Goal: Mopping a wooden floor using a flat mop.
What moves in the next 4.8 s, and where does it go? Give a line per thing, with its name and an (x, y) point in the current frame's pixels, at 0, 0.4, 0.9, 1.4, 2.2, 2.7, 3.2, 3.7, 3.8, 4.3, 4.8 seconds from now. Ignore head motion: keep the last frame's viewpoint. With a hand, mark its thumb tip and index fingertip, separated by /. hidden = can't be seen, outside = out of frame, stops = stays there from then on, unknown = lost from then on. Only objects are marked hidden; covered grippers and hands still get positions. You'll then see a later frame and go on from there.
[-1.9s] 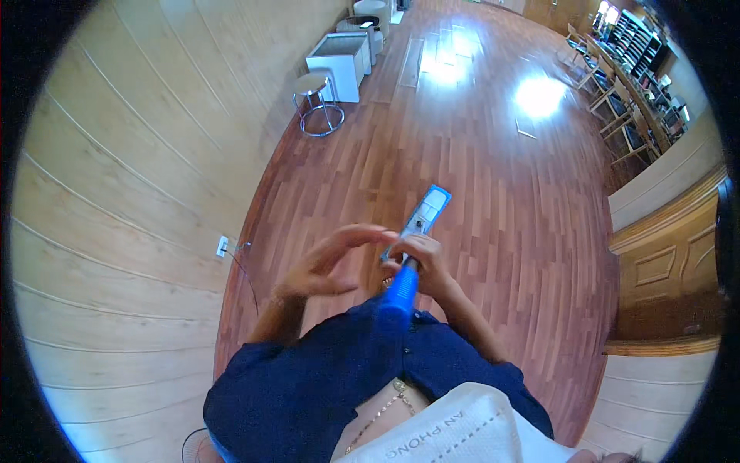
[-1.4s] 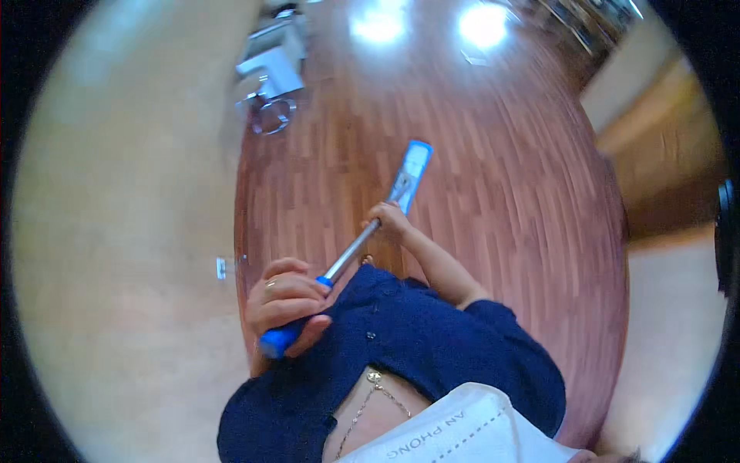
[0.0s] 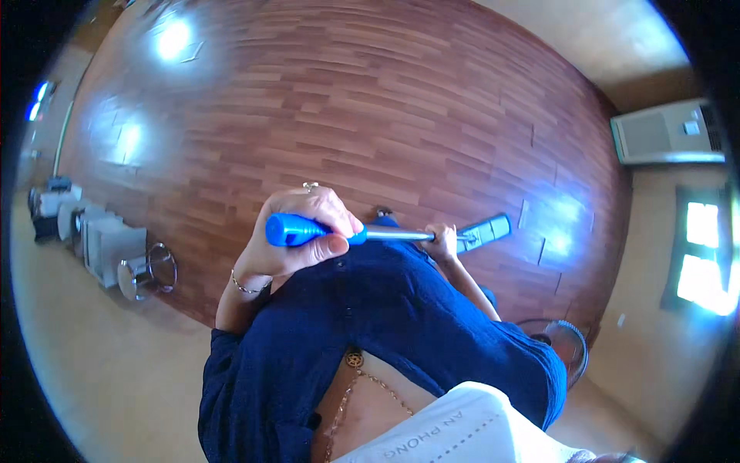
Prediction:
blue flat mop with metal handle: (416, 235) (373, 232) (293, 308) (287, 274) (450, 160) (479, 200) (434, 190) (335, 172) (310, 191) (392, 151) (363, 175)
left hand: (352, 257)/(346, 240) (307, 369)/(292, 363) (345, 451)/(311, 448) (327, 399)/(294, 392) (420, 213)/(417, 200) (451, 214)/(452, 207) (418, 230)/(406, 224) (404, 247)/(368, 255) (422, 224)/(391, 222) (408, 148)/(395, 145) (383, 161)/(368, 167)
right hand: (418, 232)/(428, 239) (373, 221)/(387, 221) (304, 288)/(298, 278) (290, 264)/(293, 258) (434, 157)/(440, 156) (473, 201)/(473, 195) (423, 179)/(435, 182) (357, 192)/(331, 147) (394, 207)/(356, 134) (513, 272)/(511, 225) (519, 297)/(506, 242)

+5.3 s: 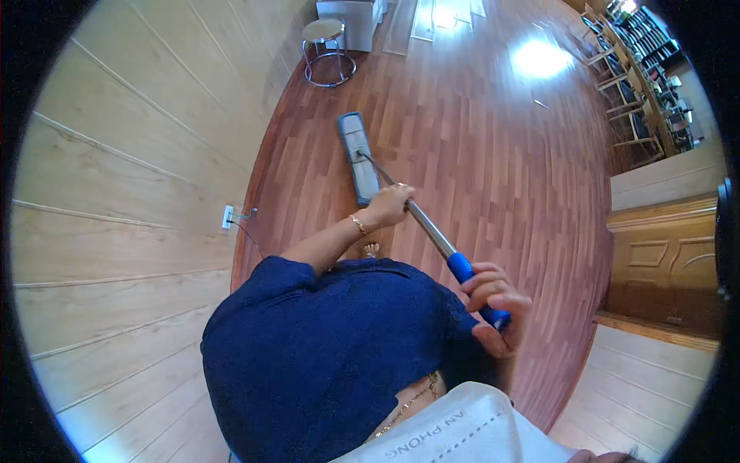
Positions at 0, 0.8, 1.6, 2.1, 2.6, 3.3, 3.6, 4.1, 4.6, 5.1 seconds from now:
blue flat mop with metal handle: (414, 210) (417, 216) (442, 122) (432, 89) (445, 82) (470, 202) (473, 233) (498, 182) (479, 105) (445, 80)
left hand: (407, 208)/(408, 202) (415, 228)/(413, 223) (428, 142)/(428, 136) (423, 104)/(418, 108) (434, 96)/(438, 94) (442, 231)/(446, 227) (444, 261)/(447, 262) (485, 201)/(484, 195) (471, 126)/(470, 118) (440, 101)/(432, 94)
right hand: (476, 334)/(489, 297) (565, 382)/(535, 374) (500, 168)/(494, 159) (451, 100)/(454, 92) (454, 95)/(454, 84) (428, 221)/(450, 222) (416, 207)/(428, 220) (480, 172)/(484, 171) (463, 108)/(471, 106) (456, 94)/(458, 93)

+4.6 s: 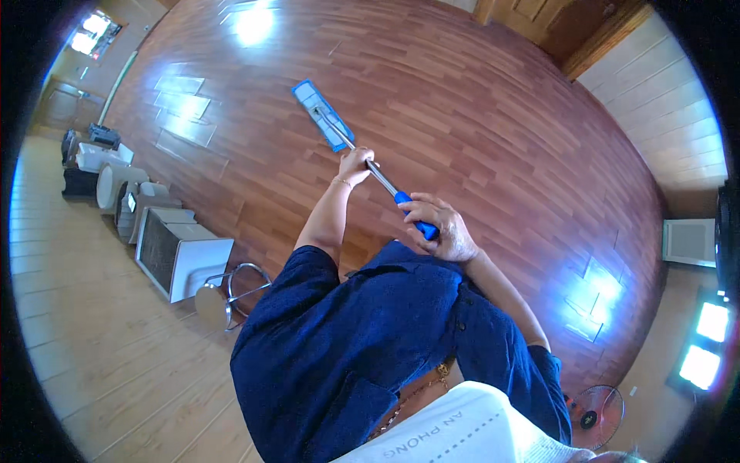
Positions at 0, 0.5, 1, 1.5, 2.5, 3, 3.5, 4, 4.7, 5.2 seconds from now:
blue flat mop with metal handle: (372, 168) (336, 209) (407, 227) (520, 264) (537, 324) (452, 241) (384, 246) (472, 265) (553, 343) (568, 309)
left hand: (376, 168)/(366, 166) (342, 200)/(330, 208) (403, 215)/(387, 216) (508, 261)/(498, 249) (524, 318)/(515, 309) (448, 229)/(432, 231) (385, 233)/(369, 239) (465, 249)/(445, 249) (527, 331)/(530, 331) (547, 303)/(549, 303)
right hand: (410, 232)/(411, 222) (404, 251)/(401, 246) (492, 298)/(490, 291) (544, 367)/(550, 365) (567, 457)/(579, 431) (534, 336)/(532, 320) (468, 305)/(461, 298) (532, 387)/(541, 364) (525, 455)/(539, 443) (570, 410)/(573, 397)

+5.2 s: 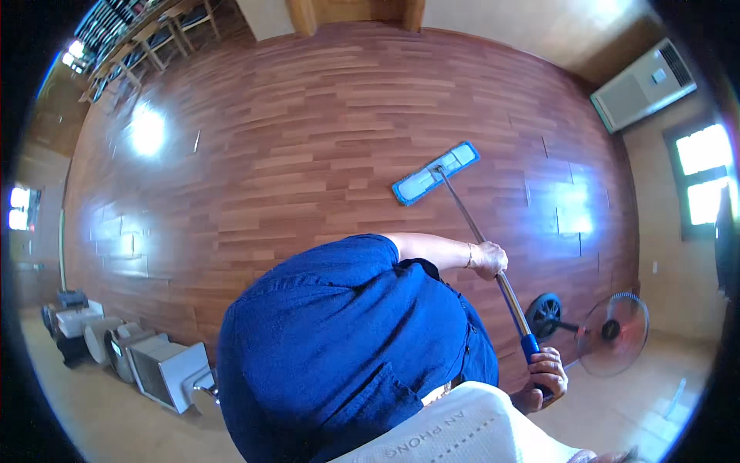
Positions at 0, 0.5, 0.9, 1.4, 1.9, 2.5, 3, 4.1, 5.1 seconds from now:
blue flat mop with metal handle: (501, 277) (446, 179) (349, 172) (278, 174) (300, 213) (335, 224) (426, 151) (504, 175) (367, 119)
left hand: (488, 273)/(491, 271) (441, 187)/(439, 185) (349, 178)/(344, 166) (336, 209)/(300, 201) (324, 263)/(316, 262) (367, 287)/(351, 281) (395, 201)/(391, 175) (488, 182)/(476, 172) (458, 157)/(424, 147)
right hand: (532, 395)/(535, 376) (538, 243)/(533, 228) (401, 204)/(399, 197) (303, 198)/(301, 191) (313, 265)/(302, 260) (326, 225)/(334, 218) (409, 170)/(410, 165) (486, 183)/(495, 192) (349, 150)/(356, 143)

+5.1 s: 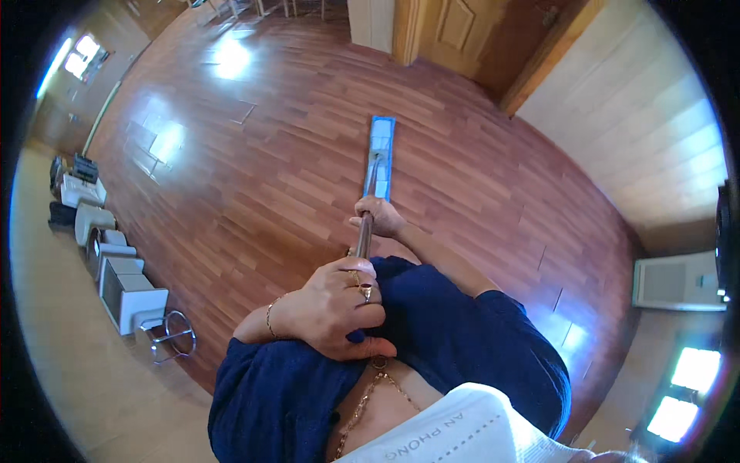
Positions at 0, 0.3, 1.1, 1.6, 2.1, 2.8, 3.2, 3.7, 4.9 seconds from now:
blue flat mop with metal handle: (367, 222) (357, 211) (470, 213) (484, 188) (442, 157) (357, 133) (310, 165) (296, 234) (412, 144)
left hand: (389, 347)/(359, 325) (379, 324)/(349, 303) (442, 231)/(441, 216) (473, 170)/(472, 167) (439, 163)/(431, 163) (386, 150)/(382, 148) (347, 164)/(342, 168) (342, 234)/(340, 251) (418, 166)/(409, 163)
right hand: (352, 223)/(363, 219) (348, 210)/(355, 207) (458, 210)/(459, 210) (480, 200)/(485, 204) (431, 166)/(440, 168) (344, 130)/(340, 136) (308, 180)/(297, 173) (296, 243)/(289, 241) (401, 154)/(410, 153)

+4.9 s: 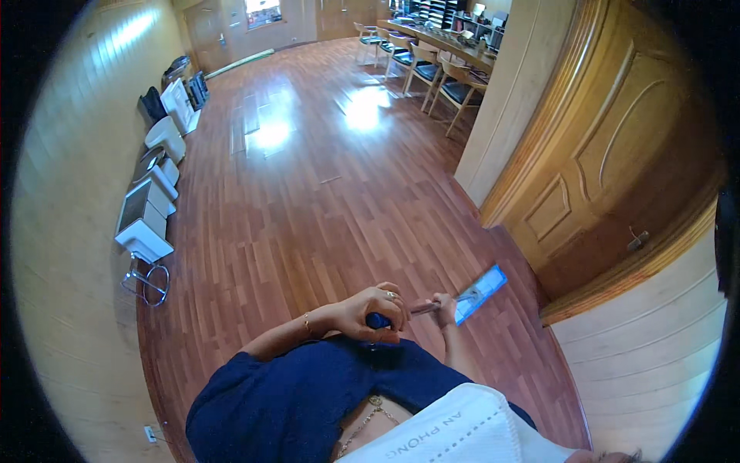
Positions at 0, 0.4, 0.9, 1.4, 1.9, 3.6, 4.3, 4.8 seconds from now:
blue flat mop with metal handle: (431, 307) (453, 344) (432, 349) (348, 315) (277, 312) outside (308, 427) (340, 428)
left hand: (398, 340)/(394, 332) (419, 345)/(416, 342) (392, 369)/(392, 363) (302, 383)/(294, 375) (275, 401)/(260, 382) outside outside outside
right hand: (426, 303)/(434, 307) (450, 340)/(455, 346) (430, 342)/(434, 349) (348, 309)/(359, 310) (286, 311)/(288, 311) (417, 455)/(422, 456) (323, 399)/(336, 405) outside

